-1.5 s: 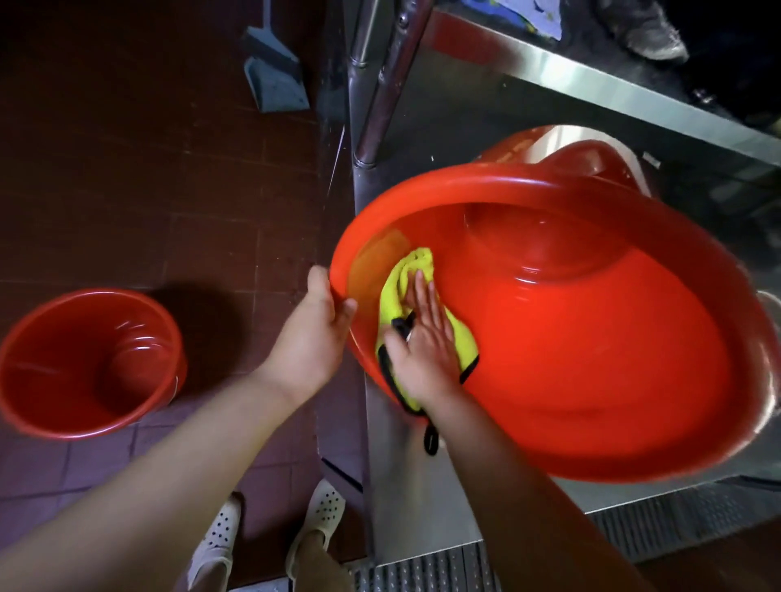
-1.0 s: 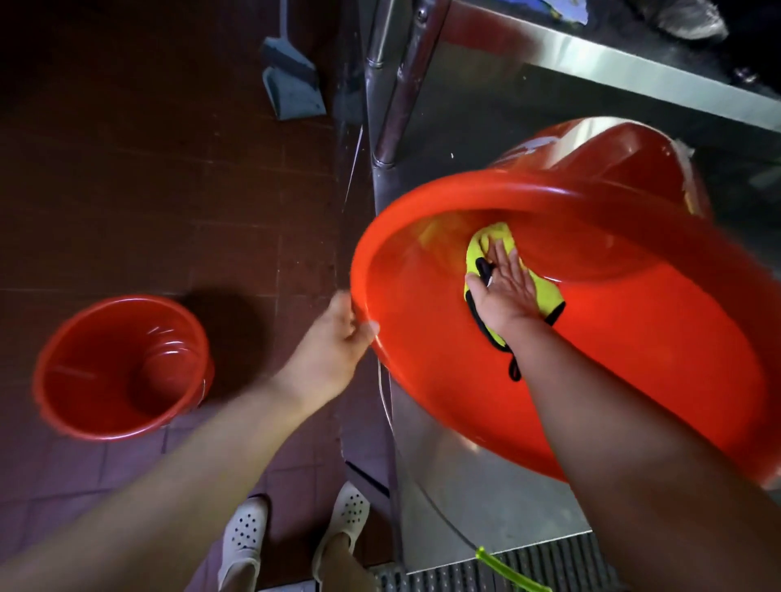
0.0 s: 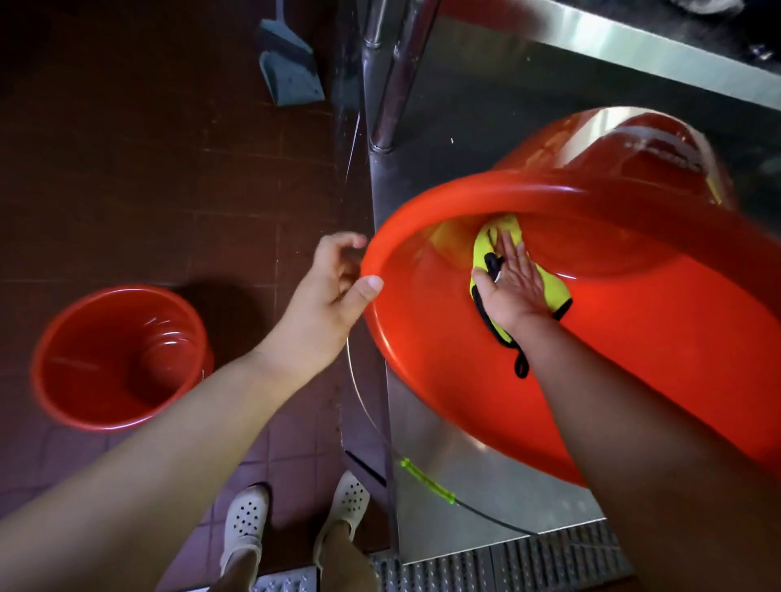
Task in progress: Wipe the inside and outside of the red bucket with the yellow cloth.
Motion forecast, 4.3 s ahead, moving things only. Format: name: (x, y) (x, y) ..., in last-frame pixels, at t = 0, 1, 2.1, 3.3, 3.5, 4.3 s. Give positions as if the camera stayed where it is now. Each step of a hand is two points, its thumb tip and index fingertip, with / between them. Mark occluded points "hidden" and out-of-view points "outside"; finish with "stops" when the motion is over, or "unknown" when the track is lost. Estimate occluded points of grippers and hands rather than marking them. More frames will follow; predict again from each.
large red bucket with wire handle: (598, 293) (609, 303) (616, 303) (584, 288) (580, 307) (592, 287)
yellow cloth with black trim: (515, 281) (520, 288) (518, 286) (506, 275) (474, 313) (522, 284)
left hand: (384, 275)/(376, 253) (403, 271)/(408, 243) (390, 267)/(397, 241) (367, 295)/(349, 261) (366, 325)/(355, 315) (377, 282)/(348, 224)
right hand: (476, 269)/(506, 235) (478, 273)/(508, 241) (479, 277)/(501, 248) (466, 263)/(495, 234) (433, 289)/(473, 259) (481, 275)/(506, 245)

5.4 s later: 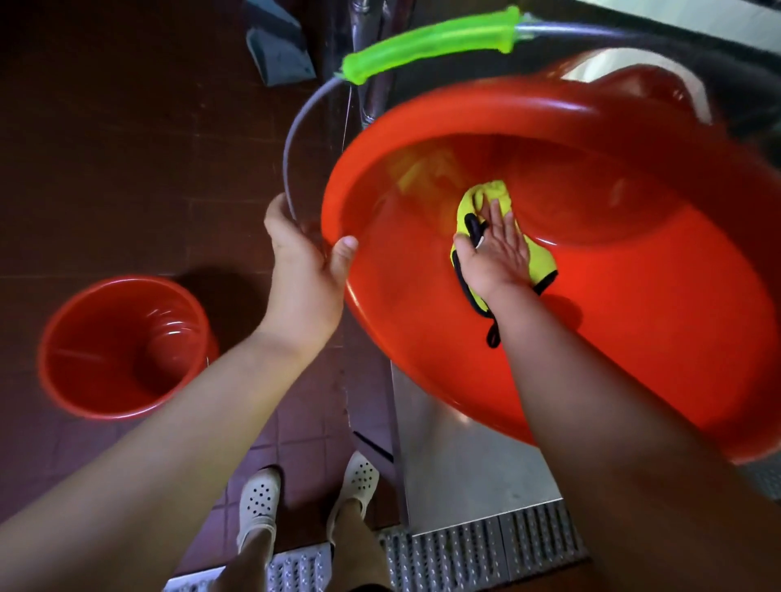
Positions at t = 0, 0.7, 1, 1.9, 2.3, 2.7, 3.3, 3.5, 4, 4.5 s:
large red bucket with wire handle: (574, 250) (592, 287) (595, 260) (599, 277) (591, 255) (582, 268) (595, 255) (586, 254) (596, 282) (613, 264)
yellow cloth with black trim: (500, 248) (442, 318) (502, 259) (462, 307) (510, 252) (454, 303) (517, 260) (517, 254) (448, 326) (523, 260)
left hand: (351, 237)/(299, 195) (371, 257)/(355, 197) (377, 206)/(359, 127) (380, 258)/(365, 255) (385, 237)/(368, 222) (375, 308)/(377, 290) (376, 248)/(384, 223) (371, 290)/(367, 269) (368, 300)/(356, 295) (383, 254)/(382, 240)
right hand: (458, 236)/(491, 206) (396, 334)/(422, 267) (458, 255)/(483, 219) (417, 306)/(444, 250) (474, 238)/(504, 209) (404, 296)/(452, 245) (476, 246)/(510, 210) (472, 243)/(503, 219) (402, 341)/(429, 274) (483, 251)/(509, 215)

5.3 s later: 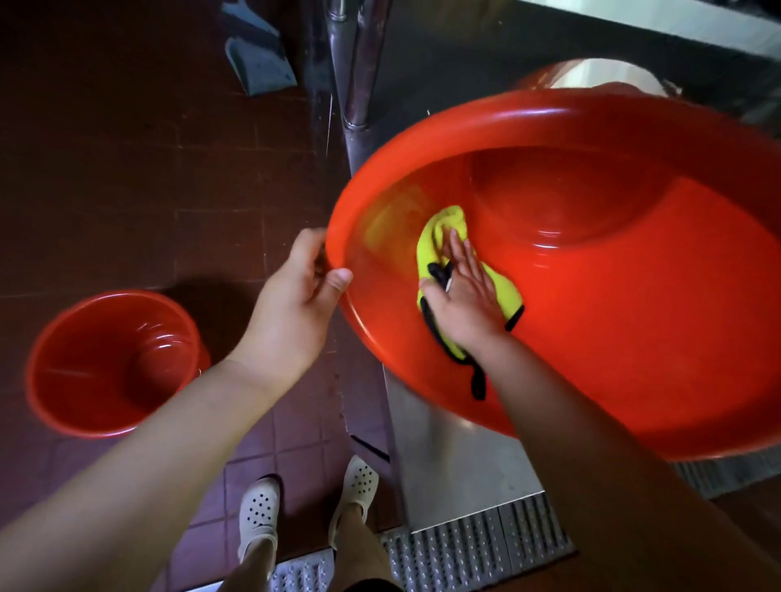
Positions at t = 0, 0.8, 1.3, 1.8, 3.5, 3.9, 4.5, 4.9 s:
large red bucket with wire handle: (567, 262) (589, 297) (588, 286) (591, 312) (680, 303) (673, 250) (666, 248) (696, 237)
yellow cloth with black trim: (463, 283) (440, 330) (509, 267) (437, 327) (547, 311) (485, 319) (522, 328) (477, 309)
left hand: (348, 265)/(350, 243) (386, 316)/(390, 309) (383, 247)/(386, 241) (381, 293)/(361, 282) (499, 111)/(513, 32) (470, 127)/outside (459, 136)/outside (456, 168)/outside
right hand: (419, 279)/(448, 231) (392, 329)/(440, 275) (469, 260)/(498, 224) (383, 338)/(427, 277) (528, 335)/(509, 309) (461, 335)/(449, 324) (702, 476)/(611, 419) (468, 353)/(427, 327)

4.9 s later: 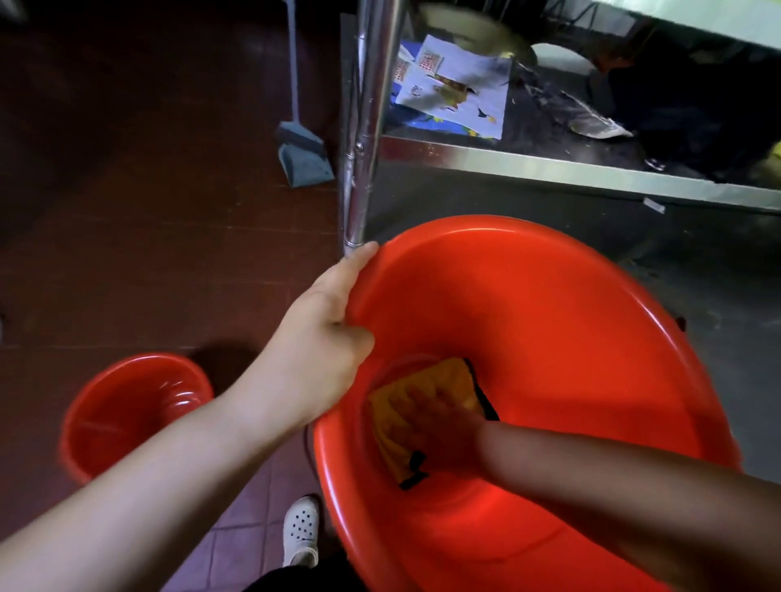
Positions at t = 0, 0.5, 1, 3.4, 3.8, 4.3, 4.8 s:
large red bucket with wire handle: (519, 409) (521, 397) (498, 408) (495, 397) (489, 387) (493, 395) (478, 396)
yellow cloth with black trim: (430, 415) (411, 393) (397, 438) (401, 421) (417, 397) (433, 380) (428, 240)
left hand: (356, 342)/(377, 239) (344, 367)/(343, 253) (389, 295)/(417, 238) (369, 318)/(405, 242) (332, 350)/(335, 260) (338, 346)/(348, 264) (341, 357)/(359, 271)
right hand: (417, 456)/(385, 427) (386, 432)/(363, 386) (406, 478)/(383, 473) (387, 455)/(351, 430) (394, 410)/(387, 363) (424, 357)/(388, 318) (407, 238)/(440, 132)

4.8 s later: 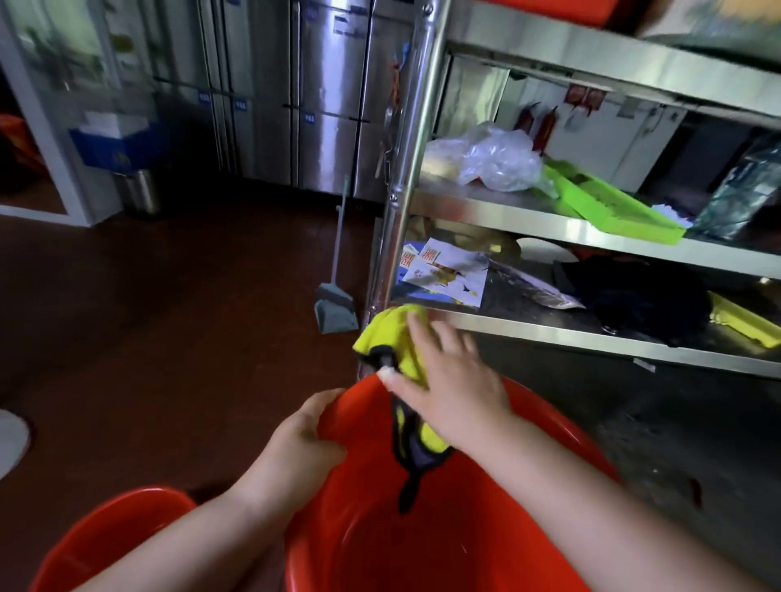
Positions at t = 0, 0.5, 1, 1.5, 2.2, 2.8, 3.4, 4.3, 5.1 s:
large red bucket with wire handle: (439, 500) (444, 511) (473, 541) (447, 544) (467, 549) (447, 540) (469, 527) (460, 517) (456, 527)
yellow cloth with black trim: (403, 372) (385, 385) (464, 400) (402, 402) (485, 410) (432, 393) (489, 394) (481, 384) (423, 380)
left hand: (334, 458)/(354, 392) (330, 456)/(348, 393) (340, 464)/(344, 393) (365, 417)/(360, 348) (352, 432)/(343, 406) (378, 400)/(364, 391) (366, 431)/(337, 418) (368, 390)/(352, 387) (368, 410)/(362, 392)
right hand: (387, 370)/(411, 307) (398, 408)/(350, 343) (444, 407)/(464, 355) (402, 416)/(380, 349) (471, 412)/(492, 363) (432, 401)/(429, 355) (472, 398)/(491, 354) (466, 389)/(484, 343) (441, 393)/(424, 340)

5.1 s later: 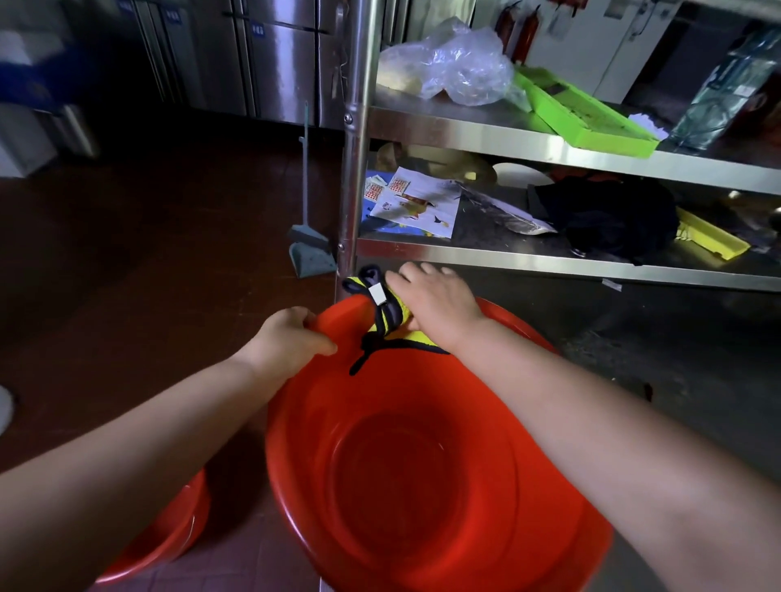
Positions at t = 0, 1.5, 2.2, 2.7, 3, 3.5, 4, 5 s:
large red bucket with wire handle: (427, 446) (436, 480) (444, 468) (444, 551) (444, 551) (444, 551) outside (423, 556)
yellow cloth with black trim: (393, 315) (577, 588) outside outside outside outside outside (472, 479)
left hand: (336, 349)/(329, 332) (329, 428)/(304, 417) (338, 439)/(306, 428) outside/(529, 554) outside outside (427, 536)/(413, 490) (417, 353)/(428, 354)
right hand: (411, 326)/(392, 275) (599, 591)/(599, 507) outside outside outside outside outside (423, 444)/(422, 393)

